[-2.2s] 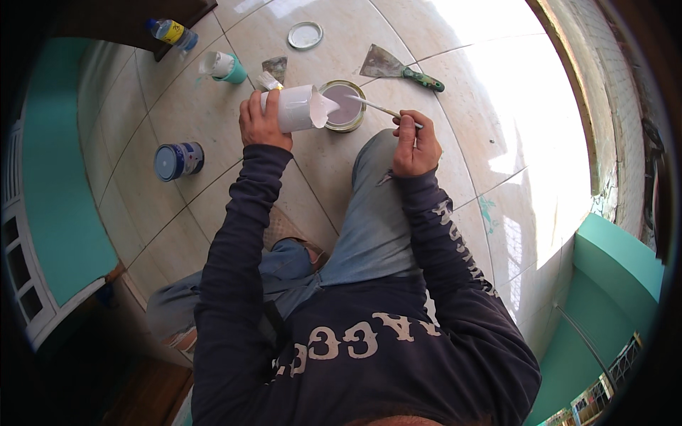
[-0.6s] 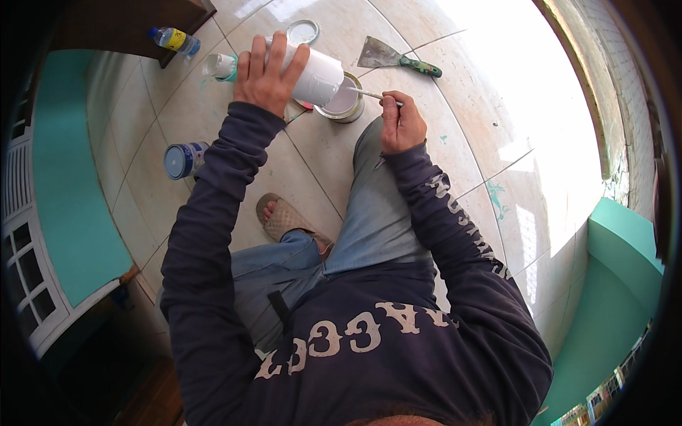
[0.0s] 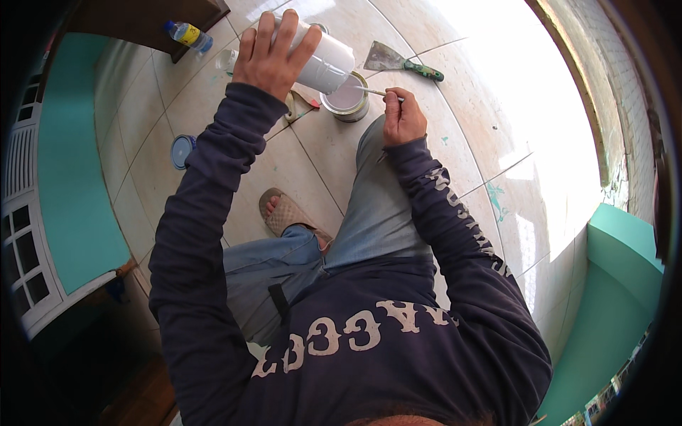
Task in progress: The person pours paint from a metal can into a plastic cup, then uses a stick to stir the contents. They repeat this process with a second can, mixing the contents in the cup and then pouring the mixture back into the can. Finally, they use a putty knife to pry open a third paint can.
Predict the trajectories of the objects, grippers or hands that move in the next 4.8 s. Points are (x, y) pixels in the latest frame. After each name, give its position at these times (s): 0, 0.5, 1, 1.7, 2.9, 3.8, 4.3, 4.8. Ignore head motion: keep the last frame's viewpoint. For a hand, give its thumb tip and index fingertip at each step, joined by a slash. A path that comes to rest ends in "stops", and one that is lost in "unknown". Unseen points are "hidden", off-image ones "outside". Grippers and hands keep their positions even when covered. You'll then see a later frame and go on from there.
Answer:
white plastic cup: (321, 60) (319, 55) (317, 51) (310, 87) (251, 130) stops
thin stirring stick: (376, 93) (376, 93) (376, 93) (377, 93) (346, 76) (345, 92) hidden hidden
left hand: (279, 50)/(317, 26) (273, 45)/(315, 19) (269, 41)/(313, 15) (313, 110)/(289, 75) (292, 134)/(253, 133) (293, 73)/(282, 87) (227, 174)/(220, 171) (314, 210)/(313, 192)
right hand: (390, 95)/(391, 91) (388, 94)/(390, 90) (386, 95)/(388, 92) (389, 96)/(391, 93) (343, 76)/(349, 74) (347, 84)/(351, 83) stops

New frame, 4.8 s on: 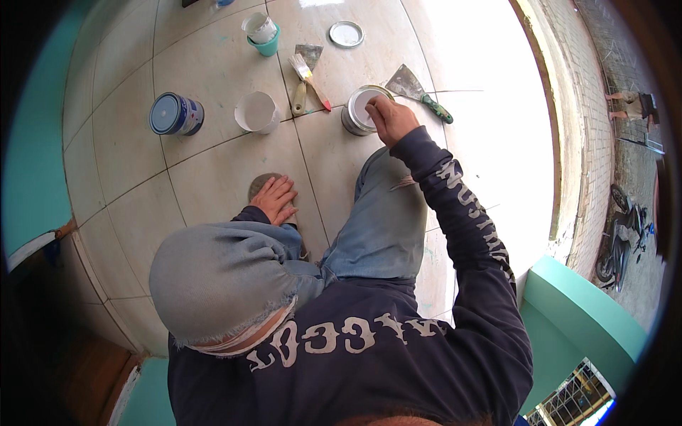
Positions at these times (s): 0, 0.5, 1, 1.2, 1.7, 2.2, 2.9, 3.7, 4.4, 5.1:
open metal paint can with blue label: (364, 111) (364, 111) (364, 111) (364, 111) (373, 110) (330, 141) (316, 143) stops
thin stirring stick: hidden hidden hidden (384, 106) (389, 98) (336, 119) (330, 147) (319, 140) (329, 144) (337, 134)
left hand: (291, 209)/(294, 190) (287, 207)/(290, 193) (289, 208)/(292, 193) (302, 187)/(309, 168) (377, 141)/(360, 89) (340, 167)/(322, 117) (256, 149)/(250, 148) (242, 102)/(235, 103) (179, 112)/(213, 108) (254, 146)/(257, 152)
right hand: (373, 101)/(376, 99) (373, 89)/(376, 90) (373, 96)/(377, 95) (380, 94)/(383, 94) (386, 99)/(388, 96) (334, 128)/(336, 122) (335, 146)/(338, 141) (327, 139)/(330, 135) (334, 141)/(337, 136) (336, 132)/(339, 128)

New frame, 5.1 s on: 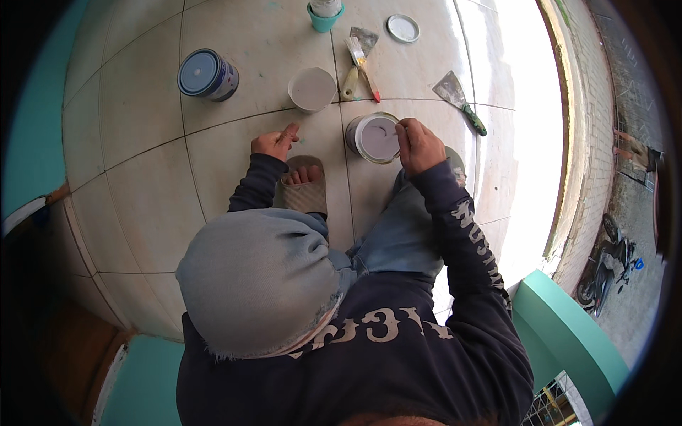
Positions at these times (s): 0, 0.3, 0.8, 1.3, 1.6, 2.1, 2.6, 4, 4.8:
open metal paint can with blue label: (374, 137) (374, 137) (386, 141) (382, 146) (370, 151) (367, 149) (357, 148) (321, 149) (265, 100)
thin stirring stick: (394, 131) (389, 144) (416, 150) (455, 178) (444, 180) (377, 160) (377, 150) (374, 162) (361, 84)
left hand: (295, 126)/(292, 132) (342, 177)/(336, 141) (377, 164)/(374, 111) (371, 162)/(369, 110) (362, 167)/(356, 114) (362, 171)/(354, 113) (353, 176)/(341, 117) (325, 174)/(303, 119) (282, 129)/(240, 82)
right hand: (395, 130)/(397, 126) (395, 136)/(395, 134) (435, 157)/(434, 150) (488, 203)/(487, 193) (483, 203)/(479, 192) (390, 164)/(390, 155) (376, 150)/(378, 142) (399, 166)/(398, 157) (417, 82)/(405, 80)

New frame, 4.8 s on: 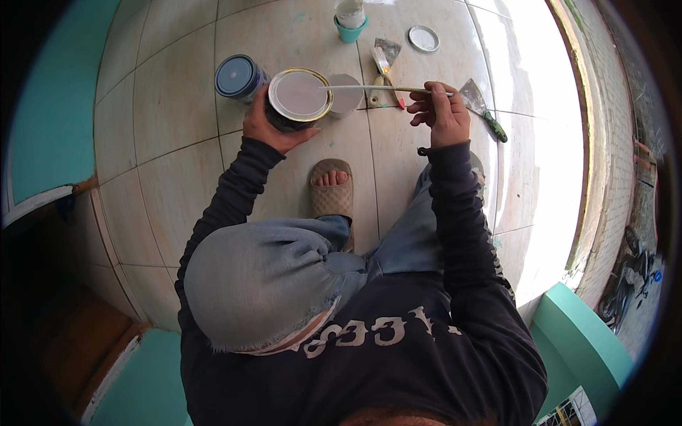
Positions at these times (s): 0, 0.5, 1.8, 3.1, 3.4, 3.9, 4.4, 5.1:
open metal paint can with blue label: (298, 99) (297, 95) (294, 95) (285, 105) (281, 118) (288, 128) (288, 135) (262, 121)
thin stirring stick: (386, 88) (394, 92) (388, 101) (393, 97) (379, 84) (365, 77) (383, 72) (432, 65)
left hand: (313, 130)/(274, 84) (306, 125)/(277, 77) (304, 134)/(275, 74) (299, 142)/(264, 87) (295, 153)/(259, 103) (302, 161)/(265, 111) (301, 168)/(267, 120) (279, 158)/(246, 106)
right hand: (437, 86)/(425, 84) (433, 95)/(424, 93) (424, 111)/(416, 105) (434, 105)/(425, 101) (398, 79)/(396, 78) (360, 72)/(372, 67) (403, 60)/(425, 45) (445, 80)/(455, 85)

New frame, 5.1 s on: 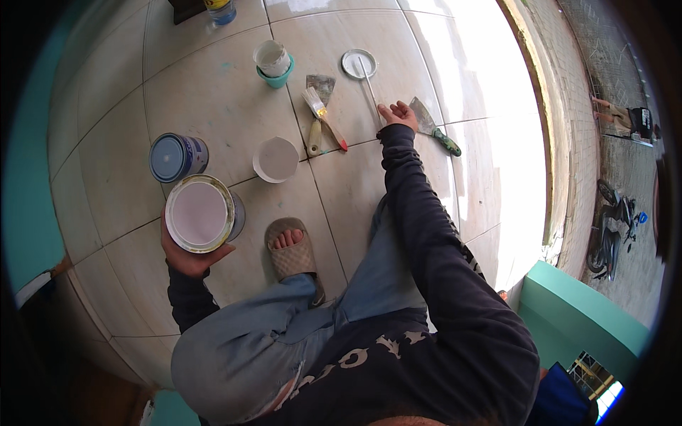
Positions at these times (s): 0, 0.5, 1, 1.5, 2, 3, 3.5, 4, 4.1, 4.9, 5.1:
open metal paint can with blue label: (204, 213) (210, 203) (264, 194) (307, 180) (318, 141) (303, 145) (302, 146) (303, 147) (302, 146) (308, 144) (303, 149)
left hand: (230, 249)/(185, 198) (235, 253)/(187, 179) (280, 260)/(232, 151) (301, 229)/(274, 148) (303, 227)/(303, 227) (314, 233)/(303, 238) stops
right hand: (387, 103)/(398, 103) (443, 103)/(397, 92) (326, 236)/(342, 140) (313, 226)/(327, 134) (336, 170)/(323, 105) (331, 167)/(295, 110) (332, 169)/(294, 111) (334, 169)/(291, 112) (333, 166)/(290, 113) (340, 165)/(296, 109) (337, 172)/(287, 114)

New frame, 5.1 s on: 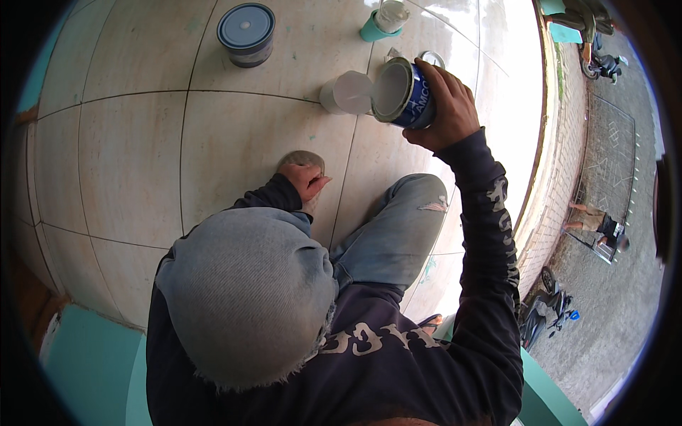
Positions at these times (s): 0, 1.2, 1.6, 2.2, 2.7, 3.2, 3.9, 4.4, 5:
open metal paint can with blue label: (404, 94) (407, 90) (412, 90) (411, 90) (412, 91) (404, 108) (397, 126) (412, 125) (403, 116)
left hand: (327, 180)/(313, 181) (327, 179)/(313, 182) (327, 178)/(314, 180) (328, 179)/(313, 182) (327, 178)/(315, 181) (326, 178)/(315, 180) (322, 181)/(313, 183) (327, 177)/(317, 173) (348, 121)/(341, 78)
right hand: (412, 129)/(418, 60) (419, 126)/(423, 56) (422, 125)/(427, 55) (422, 125)/(428, 56) (421, 124)/(428, 57) (394, 138)/(423, 84) (379, 154)/(430, 99) (380, 152)/(413, 106) (388, 150)/(425, 98)

